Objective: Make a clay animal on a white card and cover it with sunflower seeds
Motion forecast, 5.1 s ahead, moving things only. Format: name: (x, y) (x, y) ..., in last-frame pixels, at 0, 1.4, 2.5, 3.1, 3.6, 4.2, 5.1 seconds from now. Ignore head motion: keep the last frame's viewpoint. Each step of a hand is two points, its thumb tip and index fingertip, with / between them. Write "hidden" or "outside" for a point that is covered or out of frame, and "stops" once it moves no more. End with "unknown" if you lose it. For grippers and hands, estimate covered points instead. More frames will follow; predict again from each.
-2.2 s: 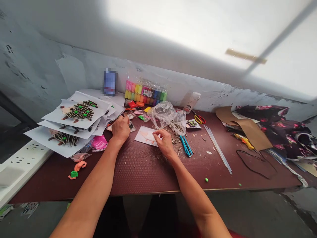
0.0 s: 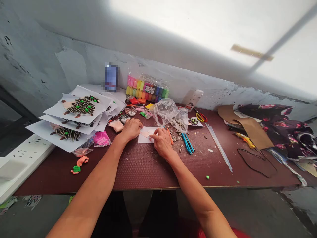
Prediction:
right hand: (154, 137)/(148, 137) (153, 138)/(148, 139) (150, 138)/(142, 137) (152, 136)/(146, 133) (153, 132)/(148, 130) (154, 131)/(149, 128) (160, 125)/(158, 127)

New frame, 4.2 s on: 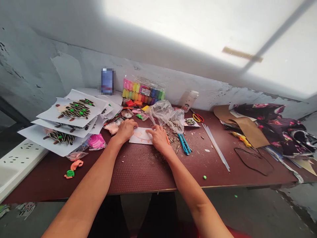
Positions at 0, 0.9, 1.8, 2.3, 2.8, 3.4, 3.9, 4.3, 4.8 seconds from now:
small bag of black clay: (119, 122) (119, 122) (119, 122) (124, 122) (130, 122) (132, 123) (129, 128) stops
left hand: (133, 126)/(137, 128) (133, 126)/(137, 126) (131, 127)/(136, 127) (126, 122)/(131, 120) (133, 122)/(133, 116) (128, 122)/(133, 120) (121, 123)/(122, 120) (120, 124)/(122, 117) (116, 122)/(122, 116)
right hand: (150, 133)/(145, 130) (157, 126)/(154, 128) (152, 141)/(144, 142) (154, 136)/(152, 138) (152, 134)/(153, 138) (153, 134)/(152, 134) (154, 134)/(151, 136) stops

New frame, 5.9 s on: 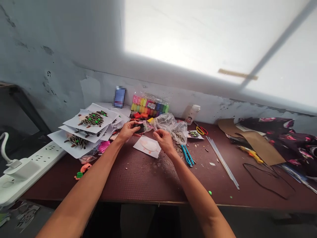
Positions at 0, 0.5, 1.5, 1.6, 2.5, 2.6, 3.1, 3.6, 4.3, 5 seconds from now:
small bag of black clay: (141, 128) (142, 134) (142, 136) (142, 138) (142, 137) (142, 137) (141, 136) (136, 131) (131, 125) (131, 125)
left hand: (142, 127)/(141, 124) (148, 132)/(144, 131) (147, 134)/(145, 134) (147, 135)/(145, 136) (148, 136)/(144, 133) (148, 136)/(145, 133) (148, 136)/(144, 133) (141, 134)/(140, 131) (146, 130)/(145, 133) (147, 131)/(144, 131)
right hand: (153, 133)/(152, 135) (148, 130)/(148, 136) (146, 135)/(145, 135) (146, 135)/(146, 135) (145, 136)/(143, 137) (145, 137)/(143, 137) (145, 136)/(144, 138) (150, 134)/(147, 132) (148, 133)/(147, 131) (153, 133)/(152, 134)

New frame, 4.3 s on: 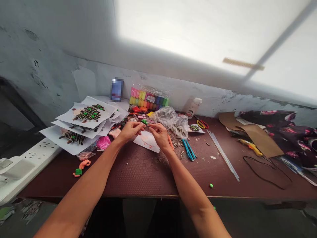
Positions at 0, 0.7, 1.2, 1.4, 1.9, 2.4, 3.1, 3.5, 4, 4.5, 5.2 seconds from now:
left hand: (146, 124)/(145, 128) (147, 126)/(144, 126) (146, 125)/(143, 126) (146, 124)/(144, 126) (147, 126)/(145, 127) (148, 126)/(142, 129) (146, 127)/(143, 127) (150, 130)/(145, 130) (148, 128)/(145, 127) (146, 126)/(143, 125) (138, 118)/(136, 120)
right hand: (148, 127)/(147, 126) (154, 128)/(153, 129) (159, 128)/(157, 128) (157, 127)/(156, 129) (156, 127)/(156, 131) (160, 124)/(161, 124) (166, 125)/(163, 128) (145, 128)/(146, 130) (151, 123)/(151, 131) (143, 129)/(144, 132) (137, 133)/(141, 141)

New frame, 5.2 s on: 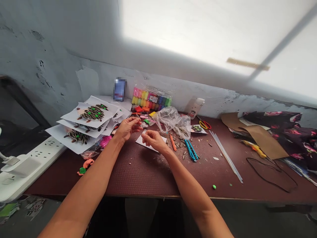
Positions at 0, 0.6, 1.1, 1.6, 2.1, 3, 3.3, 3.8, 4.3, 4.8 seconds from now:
tiny piece of black clay: hidden hidden hidden (148, 127) (150, 132) (148, 135) stops
left hand: (141, 118)/(139, 120) (145, 124)/(141, 121) (144, 122)/(141, 122) (149, 126)/(147, 125) (142, 133)/(145, 130) (139, 138)/(144, 132) stops
right hand: (140, 133)/(144, 141) (135, 145)/(141, 146) (132, 148)/(138, 148) (148, 128)/(148, 128) (151, 133)/(149, 132) (150, 136)/(148, 136) (150, 137)/(148, 137) (150, 136)/(147, 136) (154, 138)/(148, 138) (153, 138)/(147, 137)

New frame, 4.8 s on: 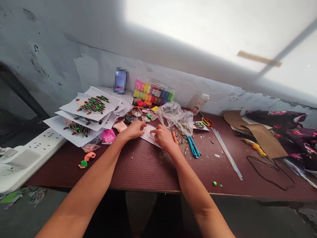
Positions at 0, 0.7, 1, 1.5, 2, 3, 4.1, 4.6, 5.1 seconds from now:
white card with clay animal: (150, 135) (151, 135) (152, 135) (152, 135) (152, 139) stops
small clear bag of brown clay: (137, 113) (137, 113) (137, 113) (137, 113) (137, 113) (137, 113) (139, 114) (139, 114) (151, 116)
left hand: (141, 132)/(146, 127) (140, 132)/(146, 127) (142, 133)/(147, 128) (139, 128)/(143, 126) (140, 128)/(148, 125) (136, 120)/(140, 119) (137, 113)/(138, 115) (136, 113)/(139, 114) (149, 116)/(148, 113)
right hand: (156, 134)/(149, 132) (161, 131)/(155, 128) (163, 132)/(157, 128) (160, 131)/(152, 124) (157, 132)/(148, 124) (159, 131)/(152, 127) (159, 131)/(153, 128) (159, 130)/(153, 128) (158, 122)/(156, 123)

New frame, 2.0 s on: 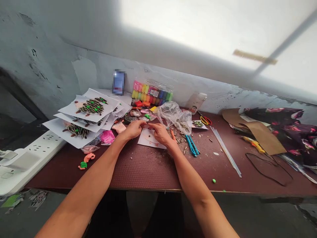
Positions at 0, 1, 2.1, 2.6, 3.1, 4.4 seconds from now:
small clear bag of brown clay: (135, 113) (135, 113) (137, 115) (138, 115) (149, 116) (152, 124)
left hand: (139, 128)/(147, 125) (135, 121)/(139, 120) (135, 114)/(137, 115) (135, 113)/(138, 114) (147, 116)/(146, 113) (153, 120)/(150, 124)
right hand: (156, 132)/(147, 124) (158, 130)/(150, 127) (158, 131)/(151, 128) (158, 130)/(152, 128) (157, 122)/(154, 123) (155, 124)/(154, 125)

